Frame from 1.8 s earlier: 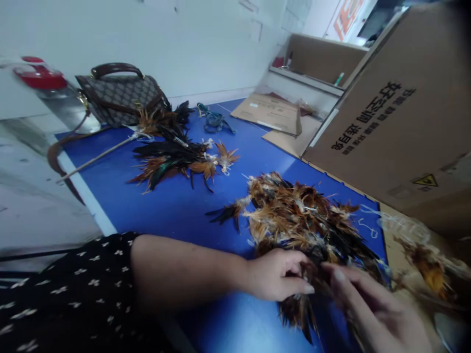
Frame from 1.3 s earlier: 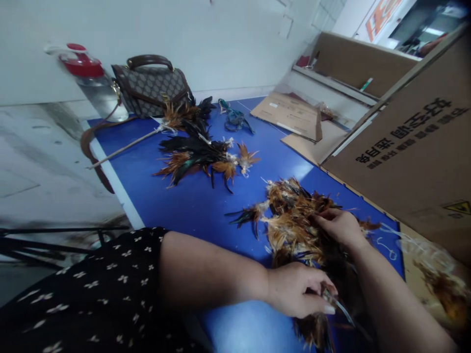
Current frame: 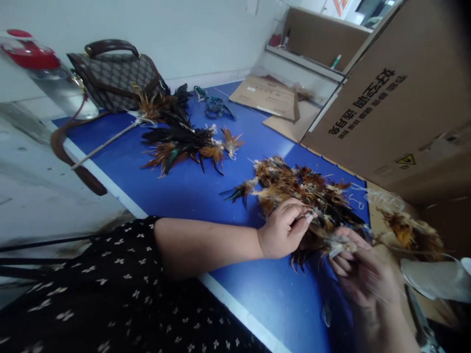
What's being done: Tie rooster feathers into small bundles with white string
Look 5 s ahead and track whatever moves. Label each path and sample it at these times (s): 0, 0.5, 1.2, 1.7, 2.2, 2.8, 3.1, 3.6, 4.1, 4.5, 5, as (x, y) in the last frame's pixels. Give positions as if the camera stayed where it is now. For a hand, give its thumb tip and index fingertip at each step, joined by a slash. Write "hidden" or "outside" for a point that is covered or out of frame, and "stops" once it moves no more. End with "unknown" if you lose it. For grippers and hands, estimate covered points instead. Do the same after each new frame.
small bundle of brown rooster feathers: (308, 231) (311, 251) (300, 251) (299, 243) (306, 241) (303, 237) (301, 236) (301, 232) (300, 229) (304, 235) (302, 231)
left hand: (312, 219)/(314, 220) (334, 260)/(314, 247) (319, 232)/(316, 238) (325, 239)/(311, 239) (326, 240)/(320, 233) (309, 236)/(311, 224) (311, 238)/(311, 235) (311, 230)/(304, 231) (312, 224)/(306, 232) (319, 242)/(316, 241) (307, 230)/(303, 239)
right hand: (342, 240)/(336, 238) (348, 230)/(328, 233) (319, 240)/(316, 237) (316, 238)/(315, 225) (331, 242)/(326, 236) (315, 243)/(314, 239) (316, 241)/(318, 239) (312, 243)/(313, 243) (312, 244)/(313, 245) (314, 241)/(317, 234) (316, 238)/(316, 236)

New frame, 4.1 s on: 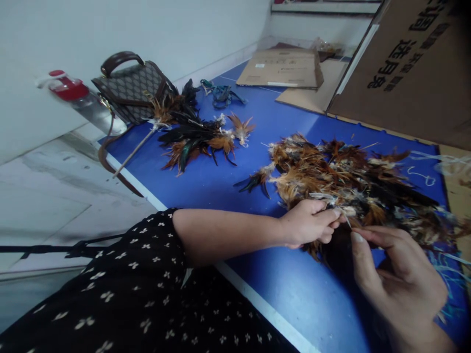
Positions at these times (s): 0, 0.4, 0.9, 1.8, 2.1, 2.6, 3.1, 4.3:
small bundle of brown rooster feathers: (333, 218) (339, 226) (336, 221) (334, 221) (337, 223) (339, 225) (345, 229) (349, 231)
left hand: (350, 211)/(341, 222) (363, 234)/(358, 232) (343, 219)/(338, 230) (345, 221)/(335, 238) (344, 222)/(343, 218) (344, 233)/(336, 229) (370, 236)/(351, 239) (352, 247)/(340, 255)
right hand: (350, 237)/(353, 238) (354, 232)/(358, 223) (357, 228)/(357, 226) unknown

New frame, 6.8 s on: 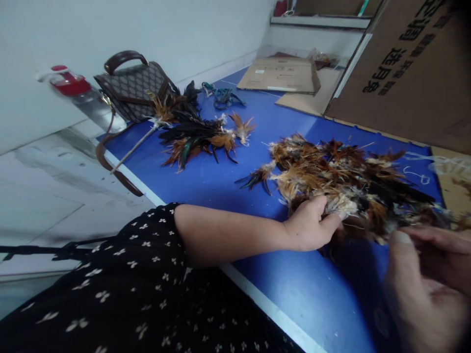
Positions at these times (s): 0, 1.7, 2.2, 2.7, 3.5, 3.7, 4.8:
small bundle of brown rooster feathers: (339, 212) (347, 226) (346, 224) (340, 215) (347, 232) (344, 238) (344, 240)
piece of white string: hidden (381, 229) (389, 226) (400, 221) (400, 223) (407, 227) (417, 230)
left hand: (345, 220)/(338, 218) (363, 238)/(345, 233) (363, 233)/(344, 229) (368, 220)/(343, 218) (358, 238)/(351, 242) (366, 255)/(347, 251) (388, 248)/(359, 253)
right hand: (387, 232)/(399, 225) (399, 233)/(405, 230) unknown

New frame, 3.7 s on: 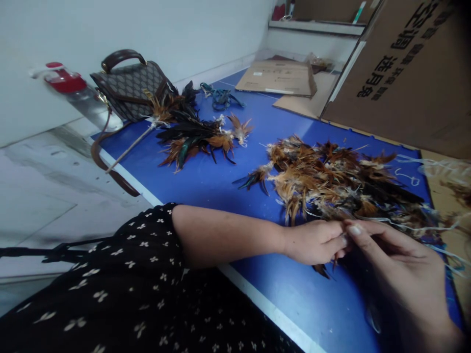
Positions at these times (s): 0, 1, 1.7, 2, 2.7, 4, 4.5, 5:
small bundle of brown rooster feathers: (339, 237) (339, 238) (334, 229) (333, 232) (329, 240) (324, 210) (322, 211) (312, 188)
piece of white string: (397, 227) (406, 229) (364, 223) (361, 224) (367, 227) (347, 223) (345, 224) (323, 210)
left hand: (360, 253)/(342, 250) (380, 246)/(353, 251) (366, 226)/(350, 236) (359, 229)/(351, 238) (356, 237)/(345, 244) (334, 195)/(329, 207) (328, 195)/(325, 202) (343, 184)/(320, 185)
right hand: (346, 229)/(348, 223) (359, 225)/(357, 217) (359, 228)/(359, 217) (351, 227)/(348, 221) (351, 231)/(340, 209) (379, 221)/(373, 221) outside (327, 225)/(325, 218)

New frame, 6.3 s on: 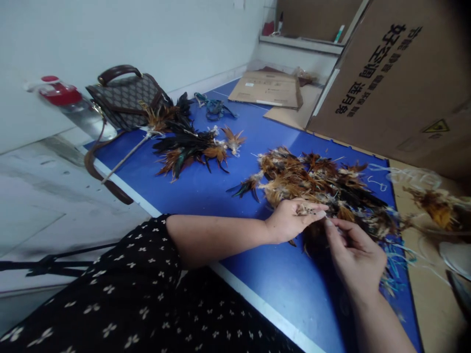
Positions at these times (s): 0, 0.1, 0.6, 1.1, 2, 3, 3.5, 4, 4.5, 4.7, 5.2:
small bundle of brown rooster feathers: (305, 214) (305, 214) (302, 209) (303, 213) (306, 217) (308, 219) (307, 219) (306, 220) (313, 227) (311, 224) (308, 220)
piece of white string: (324, 219) (323, 220) (310, 240) (317, 222) (319, 226) (323, 238) (321, 238) (337, 222) (322, 236) stops
left hand: (328, 214)/(329, 216) (329, 213)/(331, 217) (333, 208)/(319, 216) (340, 218)/(321, 221) (340, 226)/(319, 234) (347, 241)/(323, 232) (345, 234)/(319, 231) (346, 232)/(328, 231) (316, 234)/(322, 234) (322, 237)/(320, 231) (345, 238)/(321, 228)
right hand: (327, 222)/(326, 222) (322, 224)/(321, 223) (349, 222)/(342, 216) (326, 229)/(345, 199) (324, 228)/(324, 222) (332, 229)/(331, 231) (331, 233)/(327, 227) unknown

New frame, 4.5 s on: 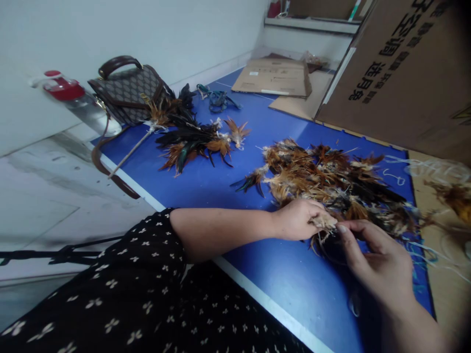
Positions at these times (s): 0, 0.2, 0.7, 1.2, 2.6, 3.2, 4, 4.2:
small bundle of brown rooster feathers: (322, 224) (320, 220) (317, 217) (316, 216) (324, 229) (311, 213) stops
piece of white string: (333, 233) (332, 232) (330, 231) (330, 228) (334, 232) (323, 237) (336, 218) (338, 218)
left hand: (325, 230)/(333, 231) (332, 234)/(330, 228) (360, 236)/(332, 225) (354, 229)/(326, 224) (317, 230)/(333, 228) (360, 222)/(330, 220) (352, 219)/(325, 219) (350, 219)/(325, 219)
right hand: (339, 228)/(338, 230) (340, 229)/(338, 223) (338, 226)/(337, 221) (335, 223)/(334, 225) (336, 225)/(335, 228) (334, 223)/(339, 220) (342, 222)/(342, 225) (346, 220)/(346, 223)

